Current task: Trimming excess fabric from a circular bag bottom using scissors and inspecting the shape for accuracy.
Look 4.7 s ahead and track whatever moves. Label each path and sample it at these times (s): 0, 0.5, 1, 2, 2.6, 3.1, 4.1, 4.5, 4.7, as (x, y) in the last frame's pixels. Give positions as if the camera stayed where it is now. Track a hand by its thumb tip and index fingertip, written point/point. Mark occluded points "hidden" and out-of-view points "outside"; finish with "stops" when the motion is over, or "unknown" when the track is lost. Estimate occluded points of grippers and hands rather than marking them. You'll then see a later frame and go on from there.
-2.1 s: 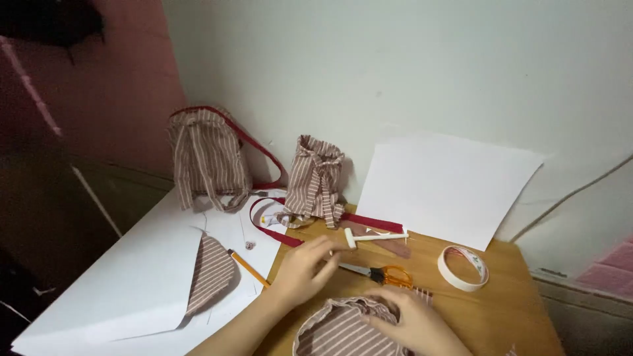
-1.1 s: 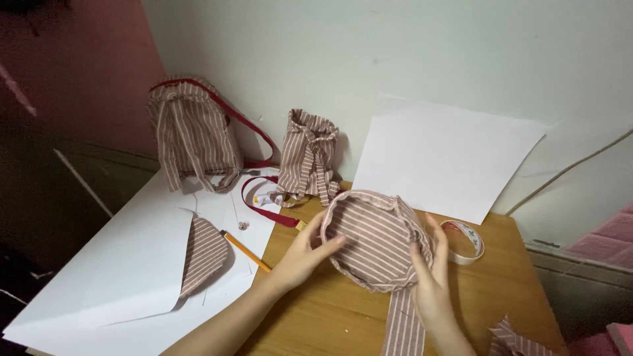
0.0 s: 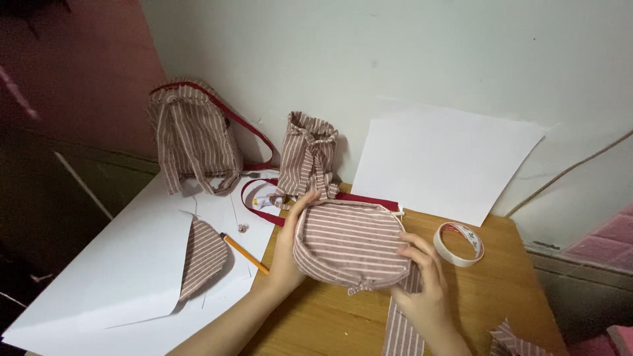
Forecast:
round striped fabric bag piece: (352, 244) (353, 248) (377, 226) (304, 185) (300, 185) (330, 202) (348, 219) (342, 213) (338, 209)
orange-handled scissors: hidden hidden hidden (376, 263) (391, 240) (403, 255) (441, 264) stops
left hand: (324, 232)/(312, 193) (330, 236)/(311, 191) (340, 236)/(342, 228) (295, 200)/(298, 197) (293, 201)/(290, 192) (313, 211)/(305, 191) (329, 229)/(325, 209) (326, 226)/(319, 206) (321, 221)/(317, 206)
right hand: (384, 281)/(403, 248) (392, 284)/(399, 256) (403, 257)/(422, 228) (412, 281)/(388, 249) (396, 267)/(399, 234) (386, 270)/(391, 242) (399, 256)/(419, 254) stops

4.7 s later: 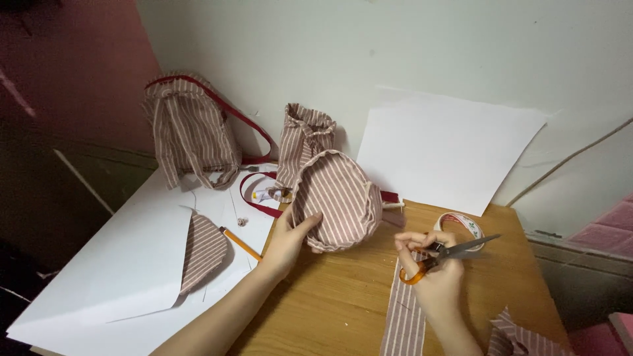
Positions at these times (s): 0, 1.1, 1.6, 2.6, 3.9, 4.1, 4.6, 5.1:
round striped fabric bag piece: (336, 201) (320, 189) (318, 196) (325, 208) (354, 233) (356, 236) (352, 233) (348, 235)
orange-handled scissors: (441, 254) (418, 242) (394, 248) (401, 249) (427, 261) (427, 261) (430, 260) (450, 250)
left hand: (319, 214)/(315, 199) (307, 203)/(298, 183) (300, 200)/(297, 192) (307, 203)/(304, 192) (318, 243)/(323, 216) (318, 245)/(325, 217) (317, 243)/(321, 216) (324, 217)/(323, 201)
right hand: (400, 248)/(420, 243) (382, 258)/(401, 233) (374, 268)/(382, 231) (394, 260)/(403, 222) (395, 251)/(414, 250) (401, 250)/(419, 249) (396, 252)/(416, 250) (407, 244)/(427, 233)

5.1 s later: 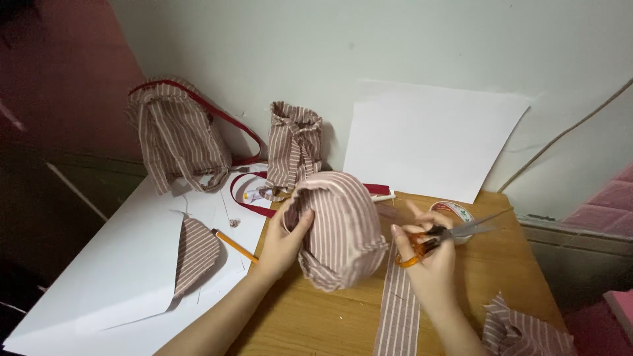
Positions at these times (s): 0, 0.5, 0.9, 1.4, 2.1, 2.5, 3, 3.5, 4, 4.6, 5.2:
round striped fabric bag piece: (336, 229) (293, 217) (288, 216) (293, 217) (301, 222) (304, 227) (307, 232) (304, 229) (295, 221) (280, 209) (307, 218)
orange-handled scissors: (437, 237) (386, 245) (372, 247) (358, 249) (327, 274) (323, 293) (323, 297) (323, 298) (335, 286) (365, 257) (393, 232)
left hand: (311, 212)/(310, 197) (275, 201)/(307, 225) (292, 202)/(322, 226) (307, 203)/(337, 226) (320, 214)/(349, 238) (308, 226)/(340, 250) (305, 225)/(342, 249) (295, 220)/(341, 237) (303, 223)/(333, 235) (304, 222)/(323, 226) (302, 217)/(312, 218)
right hand: (395, 235)/(413, 222) (361, 261)/(381, 209) (369, 267)/(373, 215) (368, 267)/(368, 233) (341, 304)/(330, 264) (336, 319)/(315, 305) (338, 321)/(313, 310) (333, 326)/(320, 317) (349, 321)/(320, 299) (391, 290)/(340, 261) (366, 253)/(374, 226)

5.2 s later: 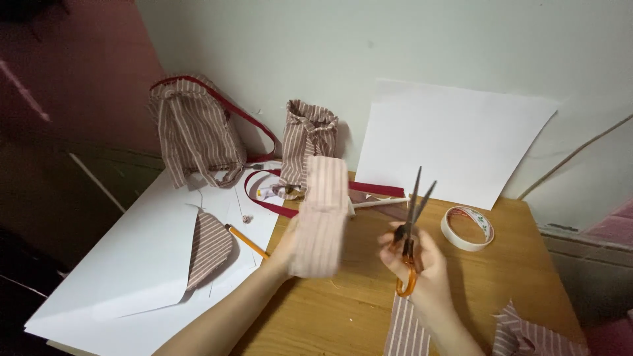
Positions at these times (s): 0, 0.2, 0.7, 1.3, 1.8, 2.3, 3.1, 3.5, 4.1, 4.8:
round striped fabric bag piece: (320, 217) (351, 218) (348, 200) (374, 209) (371, 208) (370, 213) (357, 216) (358, 216) (404, 194) (392, 197)
orange-handled scissors: (408, 233) (412, 230) (418, 231) (432, 233) (434, 233) (430, 236) (417, 242) (417, 242) (454, 240) (446, 242)
left hand: (316, 215)/(326, 217) (322, 209)/(325, 199) (317, 208)/(313, 200) (343, 236)/(335, 197) (343, 236)/(329, 191) (338, 229)/(307, 184) (347, 225)/(344, 223) (331, 226)/(340, 230) (340, 235)/(335, 218) (333, 228)/(334, 222)
right hand: (380, 253)/(389, 226) (386, 252)/(407, 221) (380, 252)/(403, 212) (397, 242)/(409, 227) (393, 247)/(408, 229) (394, 244)/(410, 230) (378, 253)/(397, 232) (381, 251)/(425, 239) (421, 236)/(440, 220) (410, 238)/(432, 216)

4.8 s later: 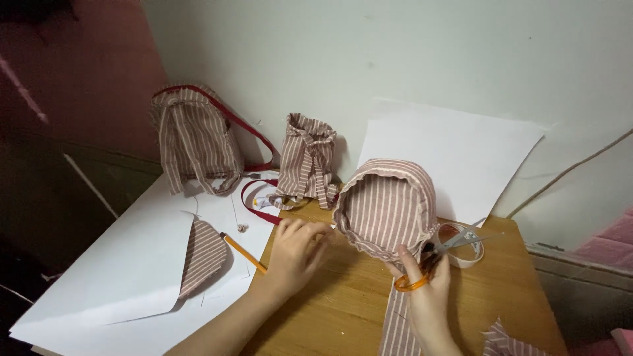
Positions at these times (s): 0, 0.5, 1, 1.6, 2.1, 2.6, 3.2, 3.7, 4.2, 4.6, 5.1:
round striped fabric bag piece: (386, 209) (364, 220) (350, 226) (363, 220) (353, 228) (353, 219) (345, 219) (331, 216) (328, 218) (323, 217) (322, 217)
orange-handled scissors: (436, 254) (421, 253) (409, 256) (415, 253) (405, 253) (384, 274) (390, 264) (390, 248) (375, 243) (373, 249) (371, 253)
left hand: (328, 238)/(329, 232) (326, 234)/(326, 223) (318, 227)/(322, 227) (318, 228)/(317, 222) (324, 234)/(330, 220) (290, 221)/(327, 208) (302, 219)/(312, 220) (291, 217)/(294, 203) (287, 217)/(293, 199) (284, 219)/(290, 194) (281, 220)/(289, 192)
right hand: (402, 250)/(424, 229) (382, 259)/(401, 239) (370, 265)/(418, 252) (387, 255)/(399, 243) (372, 262)/(387, 243) (393, 290)/(386, 254) (369, 278)/(390, 237) (384, 267)/(400, 225) (383, 273)/(386, 238) (383, 278)/(381, 243) (382, 279)/(378, 245)

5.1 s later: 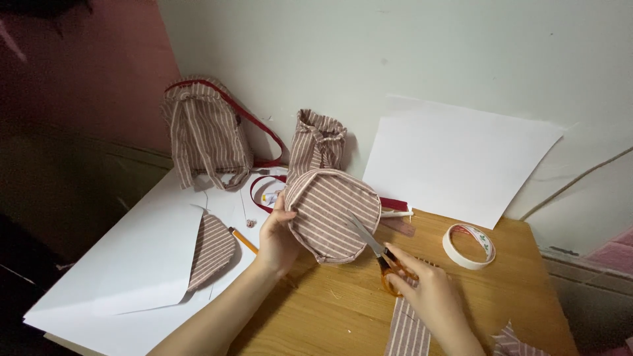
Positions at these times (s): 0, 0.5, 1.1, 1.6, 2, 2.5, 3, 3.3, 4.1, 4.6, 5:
orange-handled scissors: (381, 253) (382, 253) (384, 254) (388, 244) (391, 245) (388, 246) (386, 249) (387, 250) (392, 244) stops
right hand: (392, 279)/(389, 245) (390, 279)/(390, 245) (391, 277)/(389, 246) (399, 271)/(399, 237) (400, 271)/(399, 234) (400, 270)/(395, 238) (397, 274)/(392, 238) (398, 273)/(392, 240) (404, 267)/(401, 236) stops

